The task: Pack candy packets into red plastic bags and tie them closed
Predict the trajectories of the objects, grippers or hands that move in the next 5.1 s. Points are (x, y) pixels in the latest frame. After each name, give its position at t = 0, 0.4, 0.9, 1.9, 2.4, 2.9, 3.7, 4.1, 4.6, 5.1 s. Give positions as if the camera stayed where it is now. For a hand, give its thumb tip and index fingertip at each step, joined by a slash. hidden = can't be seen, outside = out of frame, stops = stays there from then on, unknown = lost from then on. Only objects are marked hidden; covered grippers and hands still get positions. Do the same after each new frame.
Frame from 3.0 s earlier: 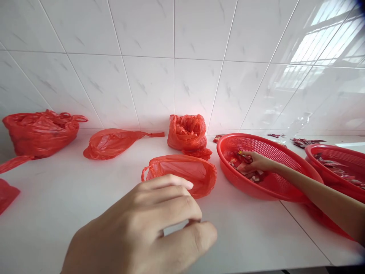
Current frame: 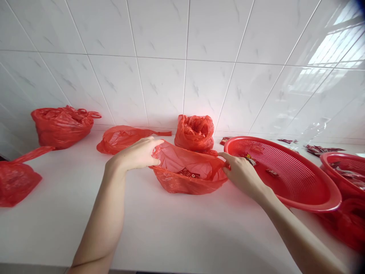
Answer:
red plastic bag: (188, 171) (187, 166) (191, 172) (191, 179) (191, 175) (191, 182) (188, 176) (188, 177) (183, 169) (181, 166)
left hand: (157, 160)/(164, 142) (156, 140)/(164, 132) (182, 130)/(183, 124) (218, 172)/(209, 172) (205, 155)/(192, 161) (203, 171)/(191, 175) (204, 154)/(193, 158) (203, 147)/(200, 145) (171, 132)/(170, 122) (166, 131)/(165, 119)
right hand: (227, 166)/(218, 154) (225, 152)/(219, 145) (217, 147)/(213, 142) (217, 144)/(212, 140) (206, 154)/(204, 129) (205, 152)/(197, 149) (199, 166)/(197, 130) (193, 149)/(190, 148) (202, 144)/(195, 136) (202, 148)/(202, 138)

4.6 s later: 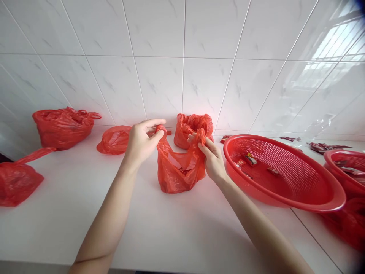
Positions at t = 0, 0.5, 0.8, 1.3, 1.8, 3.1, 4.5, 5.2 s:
red plastic bag: (180, 169) (178, 166) (173, 166) (174, 166) (183, 170) (193, 174) (191, 178) (194, 173)
left hand: (167, 131)/(167, 121) (162, 130)/(161, 119) (202, 158)/(203, 158) (203, 158)/(204, 164) (170, 153)/(172, 144) (178, 137)/(168, 145) (188, 144)/(189, 143) (193, 146)/(194, 132)
right hand: (200, 143)/(192, 135) (200, 147)/(200, 137) (201, 147)/(202, 136) (202, 140)/(196, 141) (216, 134)/(209, 144) (201, 135)/(206, 149) (192, 141)/(193, 156) (191, 146)/(192, 153)

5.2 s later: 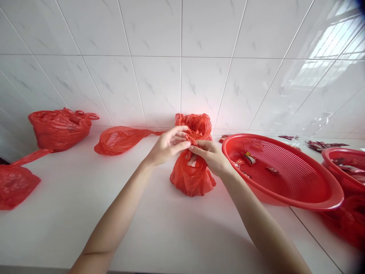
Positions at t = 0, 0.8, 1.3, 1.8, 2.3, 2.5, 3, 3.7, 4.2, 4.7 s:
red plastic bag: (192, 174) (189, 170) (188, 170) (181, 167) (177, 163) (178, 164) (186, 171) (133, 162) (92, 171) (32, 183)
left hand: (190, 145)/(191, 132) (187, 140)/(190, 143) (185, 139)/(185, 141) (169, 136)/(169, 138) (161, 135)/(160, 137) (168, 131)/(167, 133) (192, 147)/(189, 135) (126, 145)/(130, 144) unknown
right hand: (189, 146)/(190, 153) (192, 145)/(188, 142) (189, 153)/(184, 153) (191, 166)/(185, 168) (194, 165)/(189, 166) (193, 149)/(193, 153) (189, 145)/(194, 151) (208, 137)/(206, 136) (247, 124)/(243, 125) (202, 160)/(197, 159)

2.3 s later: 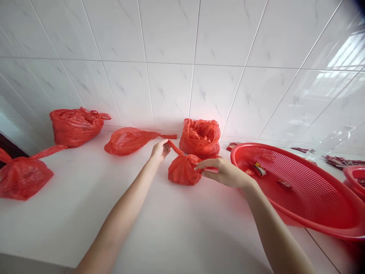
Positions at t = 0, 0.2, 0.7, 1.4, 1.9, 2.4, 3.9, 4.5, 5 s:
red plastic bag: (185, 169) (187, 170) (196, 179) (142, 165) (104, 170) (53, 178) stops
red plastic bag: hidden hidden hidden (216, 162) (216, 162) (211, 159) (191, 162) (196, 155) (198, 169)
left hand: (169, 139)/(168, 140) (177, 135)/(176, 137) (201, 153)/(198, 140) (136, 147)/(139, 146) unknown
right hand: (202, 172)/(197, 173) (202, 155)/(202, 160) (198, 152)/(203, 158) (220, 145)/(217, 143) (263, 135)/(257, 135) (209, 167)/(204, 166) (197, 165)/(189, 160) (226, 162)/(215, 153) (215, 163)/(205, 150)

